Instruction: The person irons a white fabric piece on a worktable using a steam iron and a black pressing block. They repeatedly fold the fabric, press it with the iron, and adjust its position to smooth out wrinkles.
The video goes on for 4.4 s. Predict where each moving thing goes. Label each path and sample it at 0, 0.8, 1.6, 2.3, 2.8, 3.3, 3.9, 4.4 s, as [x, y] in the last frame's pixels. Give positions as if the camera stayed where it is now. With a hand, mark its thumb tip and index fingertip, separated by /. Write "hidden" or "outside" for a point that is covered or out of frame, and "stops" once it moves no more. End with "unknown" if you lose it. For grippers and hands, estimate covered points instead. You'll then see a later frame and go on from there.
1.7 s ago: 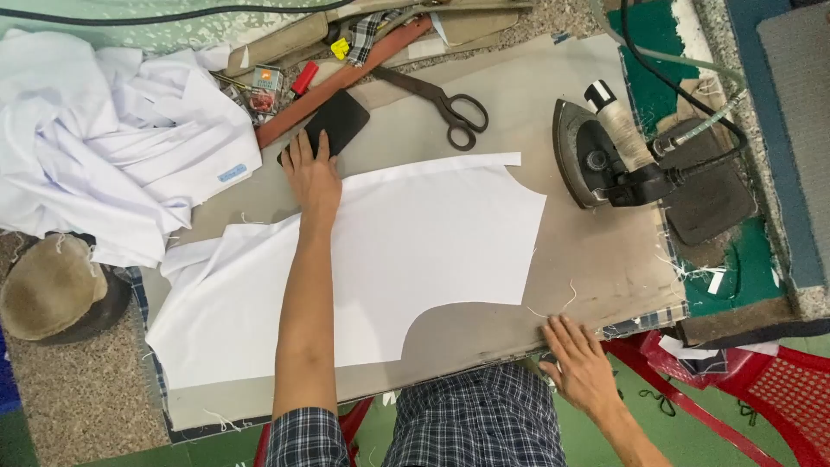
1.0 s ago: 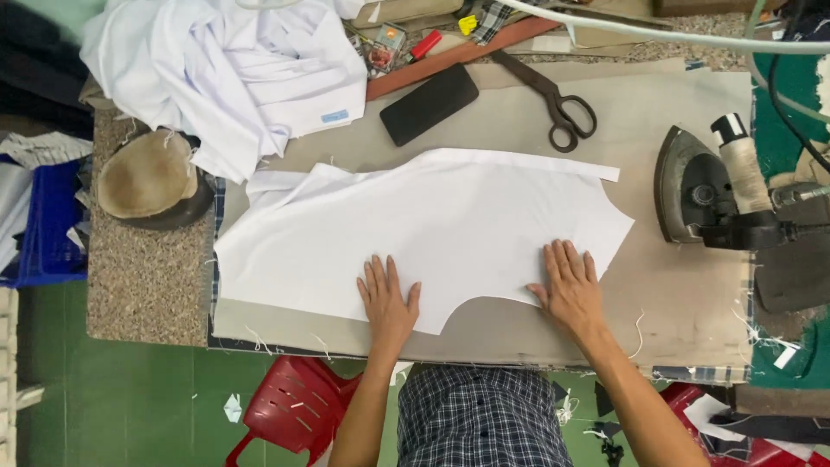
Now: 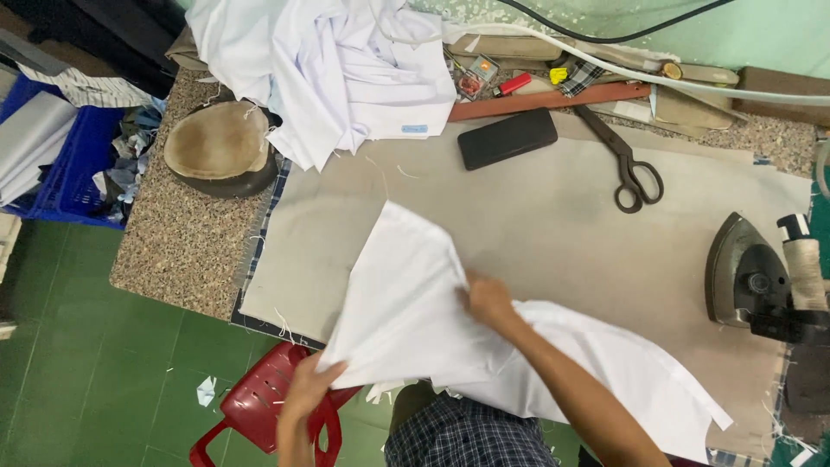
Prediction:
white fabric piece: [486, 344] [510, 272] [496, 297] [509, 311] [518, 302] [494, 324] stops
black pressing block: [507, 139] [507, 139] [507, 139] [507, 139] [507, 139] [507, 139] [507, 139] [533, 135]
left hand: [342, 360]/[338, 348] [451, 147]/[445, 114] [448, 341]/[446, 311] [471, 323]/[463, 289] [451, 340]/[441, 304] [443, 361]/[432, 327] [443, 268]/[415, 247] [545, 153]/[522, 118]
right hand: [456, 291]/[465, 284] [587, 314]/[619, 291] [573, 385]/[584, 394] [564, 299]/[587, 270] [575, 381]/[599, 347] [550, 409]/[562, 381] [675, 296]/[700, 280] [823, 328]/outside

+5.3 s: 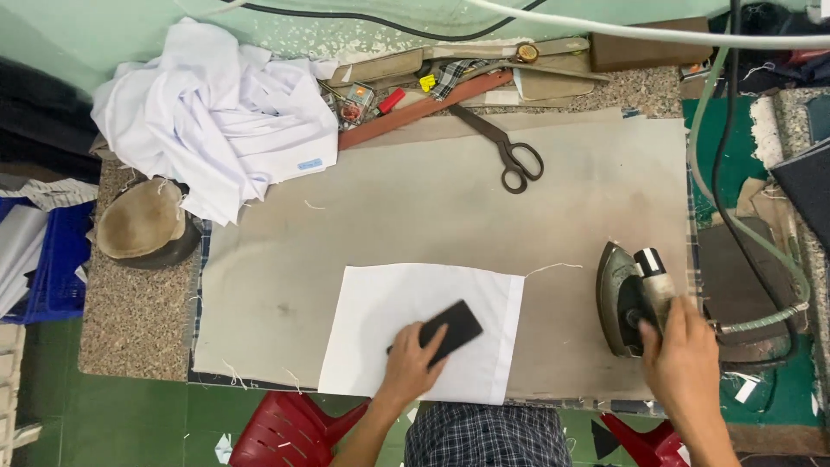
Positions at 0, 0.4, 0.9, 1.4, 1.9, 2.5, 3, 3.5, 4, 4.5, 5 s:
steam iron: [642, 305] [645, 304] [642, 309] [441, 337] [355, 270] [348, 267] [349, 258] [356, 203] [372, 194] [373, 219] [434, 318]
black pressing block: [438, 335] [376, 304] [369, 331] [361, 392] [373, 347] [371, 344] [379, 331] [328, 285] [324, 281] [324, 280] [318, 285]
left hand: [447, 356]/[442, 324] [394, 323]/[375, 300] [386, 352]/[374, 327] [368, 417]/[363, 386] [381, 371]/[382, 341] [381, 362]/[382, 336] [389, 345]/[388, 321] [344, 295]/[326, 277] [338, 288]/[318, 273] [339, 289]/[321, 274] [330, 306]/[319, 280]
right hand: [647, 326]/[677, 297] [645, 361]/[669, 322] [635, 294]/[645, 290] [405, 339]/[421, 318] [305, 278]/[327, 261] [296, 277]/[318, 260] [315, 264]/[318, 253] [313, 212]/[309, 185] [391, 211]/[345, 181] [332, 221]/[339, 187] [390, 320]/[402, 297]

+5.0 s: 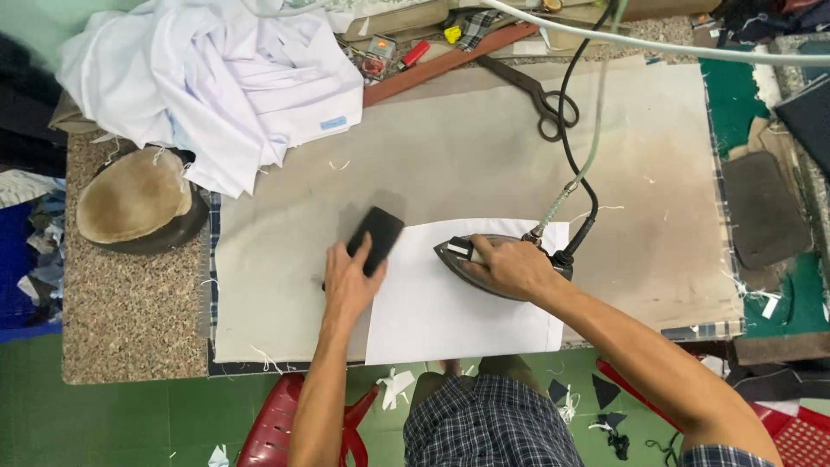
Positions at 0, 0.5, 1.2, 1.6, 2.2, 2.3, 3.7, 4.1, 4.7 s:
steam iron: [499, 266] [501, 211] [514, 211] [503, 216] [436, 210] [432, 210] [515, 162] [543, 223] [662, 222]
black pressing block: [367, 246] [472, 287] [431, 288] [417, 287] [463, 284] [462, 285] [448, 241] [416, 242] [505, 222]
left hand: [384, 266]/[370, 240] [480, 311]/[489, 288] [443, 293]/[422, 277] [434, 291]/[409, 278] [491, 291]/[475, 266] [492, 290]/[475, 266] [470, 256]/[460, 229] [434, 256]/[425, 230] [509, 242]/[516, 203]
right hand: [471, 265]/[475, 243] [474, 219]/[487, 199] [486, 216]/[487, 197] [479, 233]/[494, 216] [415, 231]/[426, 210] [411, 231]/[422, 210] [485, 177]/[500, 149] [511, 230]/[522, 210] [630, 221]/[647, 216]

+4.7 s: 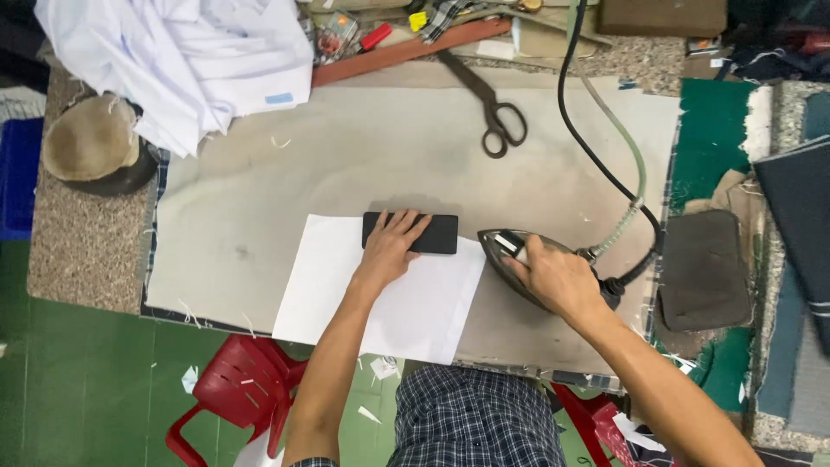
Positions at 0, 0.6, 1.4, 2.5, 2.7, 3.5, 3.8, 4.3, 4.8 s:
white fabric piece: [383, 288] [383, 288] [382, 289] [172, 337] [299, 386] [401, 286] [405, 288] [398, 296] [399, 280]
steam iron: [542, 270] [614, 267] [620, 188] [623, 196] stops
black pressing block: [410, 232] [513, 130] [524, 120] stops
left hand: [416, 251]/[430, 214] [517, 156]/[533, 122] [445, 256]/[443, 240] outside [32, 369]/[26, 374] [305, 288]/[277, 263] [286, 312]/[254, 291] [302, 278]/[285, 248] [355, 246]/[339, 213]
right hand: [509, 263]/[534, 260] [604, 250]/[636, 254] [629, 203]/[651, 178] [394, 394]/[397, 381] [503, 409]/[509, 418] [521, 336]/[546, 319] [507, 355]/[532, 332] [484, 325]/[507, 294] [568, 233]/[609, 207]

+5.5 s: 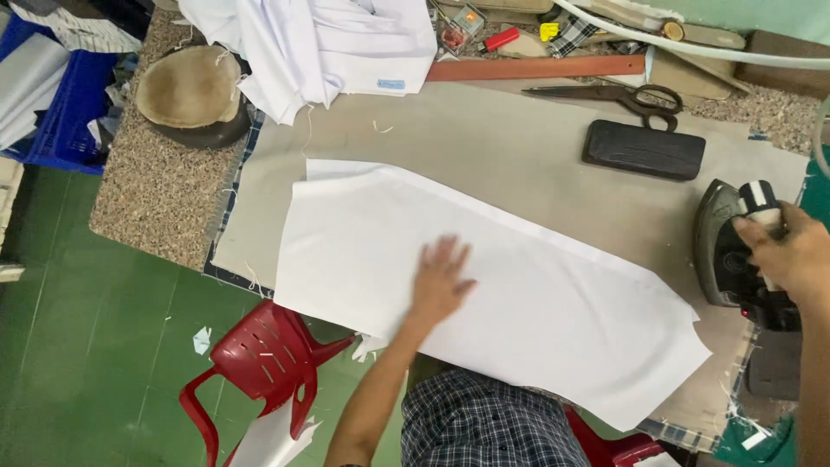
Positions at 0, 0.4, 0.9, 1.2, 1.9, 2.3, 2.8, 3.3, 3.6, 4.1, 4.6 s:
white fabric piece: [480, 285] [467, 280] [467, 280] [478, 296] [472, 286] [473, 286] [489, 285] [491, 288] [486, 289] [417, 287] [422, 287]
steam iron: [746, 249] [478, 254] [330, 244] [416, 260] [581, 344] [693, 340] [753, 237] [762, 244] stops
left hand: [474, 282]/[469, 249] [257, 257]/[230, 238] [261, 247]/[239, 218] [366, 228]/[354, 191] [396, 230]/[386, 193] [363, 259]/[342, 232] [380, 306]/[350, 281] [416, 271]/[397, 238] [372, 269]/[349, 243] [294, 278]/[269, 248] [416, 308]/[409, 273]
right hand: [740, 217]/[762, 214] [440, 238]/[469, 243] [283, 235]/[310, 228] [382, 235]/[403, 241] [580, 315]/[596, 337] [696, 303]/[720, 320] [756, 207]/[791, 208] [702, 301]/[759, 280] [577, 341]/[601, 317] [488, 368]/[505, 334] [548, 376]/[573, 340]

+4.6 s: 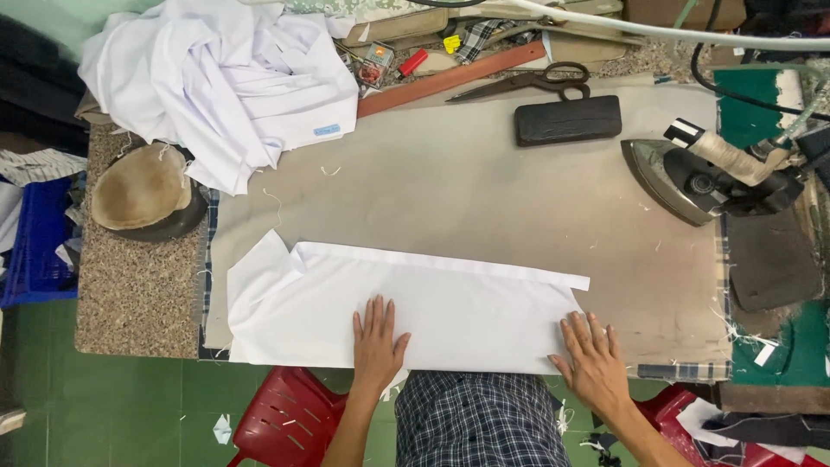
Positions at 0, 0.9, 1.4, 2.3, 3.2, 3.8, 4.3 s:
white fabric piece: [409, 311] [412, 311] [413, 312] [417, 311] [417, 311] [417, 311] [425, 309]
steam iron: [700, 178] [700, 178] [700, 178] [700, 178] [691, 179] [661, 205] [662, 205]
black pressing block: [568, 121] [568, 121] [568, 121] [568, 121] [559, 149] [337, 254] [333, 250]
left hand: [408, 334]/[392, 302] [445, 311]/[429, 279] [445, 311]/[429, 279] [469, 318]/[453, 281] [556, 182]/[545, 152] [355, 275]/[338, 257] [619, 324]/[585, 285]
right hand: [550, 360]/[562, 319] [505, 345]/[519, 306] [504, 351]/[516, 314] [547, 359]/[561, 317] [699, 172]/[718, 135] [648, 183]/[687, 179] [648, 179]/[685, 175]

